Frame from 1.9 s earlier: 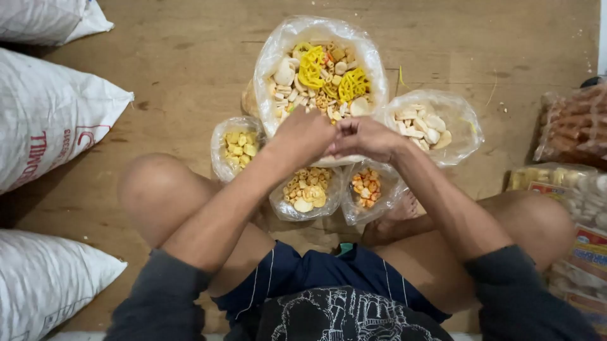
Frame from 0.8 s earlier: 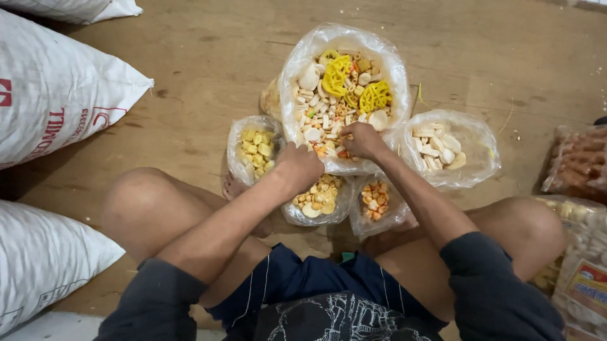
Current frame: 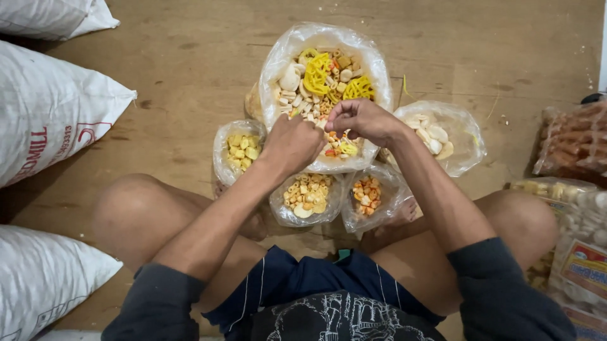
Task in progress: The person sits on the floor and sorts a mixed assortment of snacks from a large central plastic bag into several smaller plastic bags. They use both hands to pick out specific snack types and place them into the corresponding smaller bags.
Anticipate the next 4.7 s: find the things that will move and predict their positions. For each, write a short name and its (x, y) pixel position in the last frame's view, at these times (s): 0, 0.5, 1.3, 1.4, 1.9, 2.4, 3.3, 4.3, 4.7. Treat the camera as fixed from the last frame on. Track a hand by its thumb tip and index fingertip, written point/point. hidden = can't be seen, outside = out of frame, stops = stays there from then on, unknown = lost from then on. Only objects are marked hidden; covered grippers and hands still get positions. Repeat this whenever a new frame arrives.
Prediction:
left hand: (316, 140)/(311, 142) (292, 195)/(289, 193) (302, 159)/(306, 160) (308, 152)/(310, 150) (311, 169)/(306, 164) (294, 149)/(296, 149) (291, 136)/(298, 138) (327, 135)/(311, 113) (328, 132)/(317, 113)
right hand: (330, 129)/(329, 122) (325, 144)/(308, 142) (328, 134)/(327, 132) (329, 140)/(328, 139) (326, 186)/(319, 182) (319, 216)/(310, 206) (326, 151)/(320, 141) (327, 127)/(320, 122) (331, 125)/(325, 123)

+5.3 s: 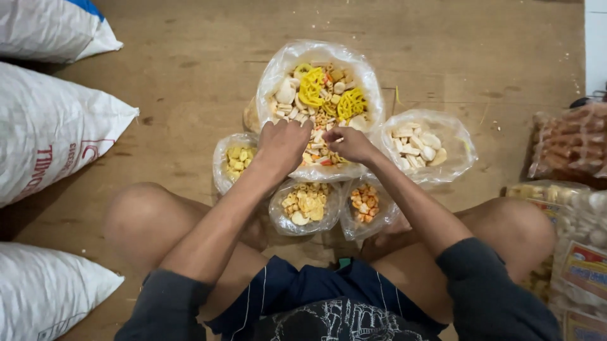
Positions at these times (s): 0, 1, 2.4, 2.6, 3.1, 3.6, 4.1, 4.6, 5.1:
left hand: (295, 151)/(302, 135) (297, 140)/(291, 114) (341, 112)/(345, 105) (320, 114)/(323, 105) (306, 146)/(310, 139) (304, 141)/(305, 139) (374, 149)/(375, 117) (318, 153)/(321, 145) (315, 142)/(320, 133)
right hand: (329, 147)/(324, 137) (315, 128)/(315, 119) (325, 159)/(323, 151) (322, 156)/(325, 151) (370, 140)/(370, 137) (411, 153)/(411, 145) (385, 145)/(383, 134) (424, 157)/(426, 144) (412, 158)/(412, 146)

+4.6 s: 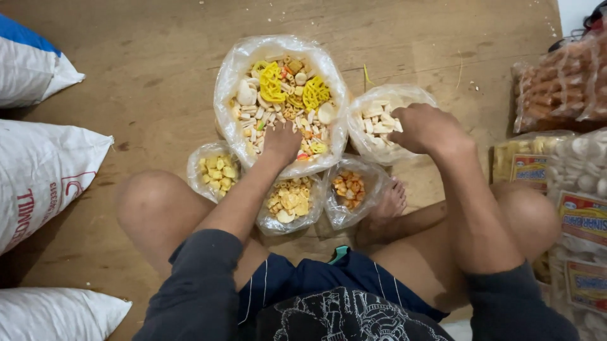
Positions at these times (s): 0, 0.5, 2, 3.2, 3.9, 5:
left hand: (294, 148)/(297, 140) (289, 138)/(293, 128) (271, 148)/(270, 145) (277, 131)/(278, 110) (263, 136)/(273, 128) (315, 132)/(312, 103)
right hand: (391, 135)/(394, 121) (379, 138)/(379, 126) (388, 130)/(390, 120) (398, 129)/(400, 122) (377, 137)/(379, 130) (348, 133)/(347, 119)

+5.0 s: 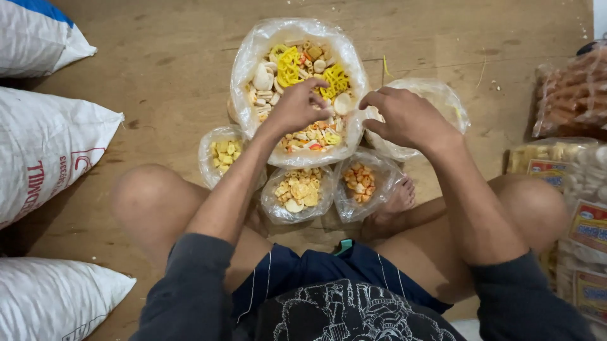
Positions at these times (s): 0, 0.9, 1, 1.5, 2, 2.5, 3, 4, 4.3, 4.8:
left hand: (332, 121)/(331, 90) (278, 112)/(279, 101) (276, 118)/(278, 102) (275, 120)/(275, 114) (282, 114)/(282, 103) (347, 108)/(348, 79) (306, 101)/(313, 85) (278, 120)/(280, 104) (276, 116)/(277, 95) (347, 111)/(351, 71)
right hand: (368, 124)/(367, 110) (397, 129)/(403, 114) (389, 129)/(394, 114) (383, 138)/(380, 125) (381, 136)/(378, 123) (358, 112)/(362, 102) (393, 114)/(402, 109) (372, 126)/(377, 116) (369, 128)/(373, 117) (358, 119)/(357, 99)

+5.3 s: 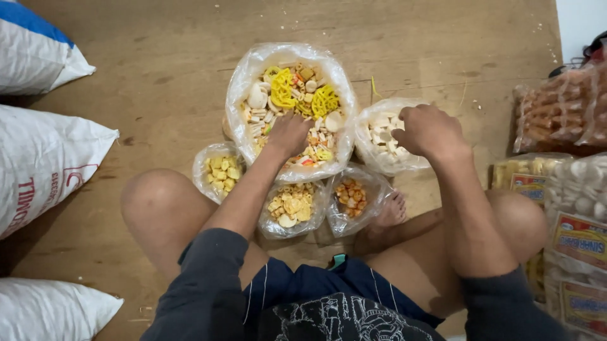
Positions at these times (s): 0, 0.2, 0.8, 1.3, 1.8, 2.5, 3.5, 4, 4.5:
large round white cracker: (257, 96) (257, 96) (257, 96) (257, 96) (257, 96) hidden (328, 124) (332, 119) (331, 119)
left hand: (306, 140)/(311, 127) (308, 153)/(307, 139) (296, 156)/(299, 151) (341, 143)/(339, 123) (283, 128)/(275, 102) (271, 116)/(266, 107) (317, 124)/(321, 98) (322, 129)/(321, 104) (324, 119)/(317, 102)
right hand: (398, 135)/(403, 124) (392, 137)/(395, 125) (375, 143)/(376, 129) (356, 140)/(355, 130) (401, 137)/(407, 128) (382, 136)/(387, 123) (329, 129)/(341, 126) (339, 121)/(350, 121) (338, 131)/(348, 129)

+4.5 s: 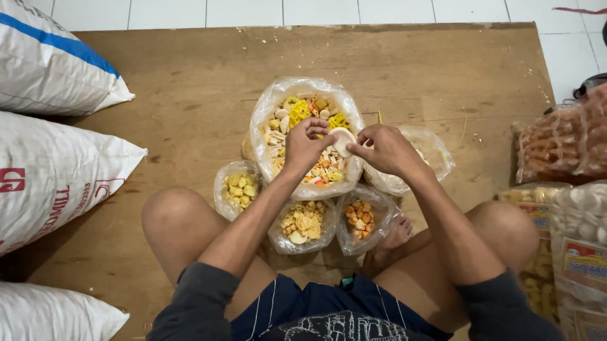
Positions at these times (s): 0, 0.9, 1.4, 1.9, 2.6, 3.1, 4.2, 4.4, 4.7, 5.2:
large round white cracker: (342, 141) (375, 155) (390, 162) (390, 162) (390, 162) (390, 162) (390, 162) (390, 162) hidden hidden
round cream cracker: (345, 145) (345, 145) hidden hidden (357, 146) hidden (412, 169) stops
left hand: (336, 140)/(330, 126) (308, 172)/(308, 145) (301, 175)/(300, 150) (300, 159)/(300, 146) (350, 161)/(351, 143) (318, 148)/(321, 139) (297, 153)/(293, 146) (297, 157)/(293, 149) (302, 166)/(301, 154) (306, 167)/(307, 152)
right hand: (349, 149)/(358, 149) (362, 152)/(363, 145) (338, 153)/(339, 149) (323, 157)/(321, 153) (369, 149)/(367, 143) (378, 155)/(377, 145) (338, 161)/(334, 157) (338, 161)/(334, 154) (331, 161)/(330, 153) (348, 159)/(344, 151)

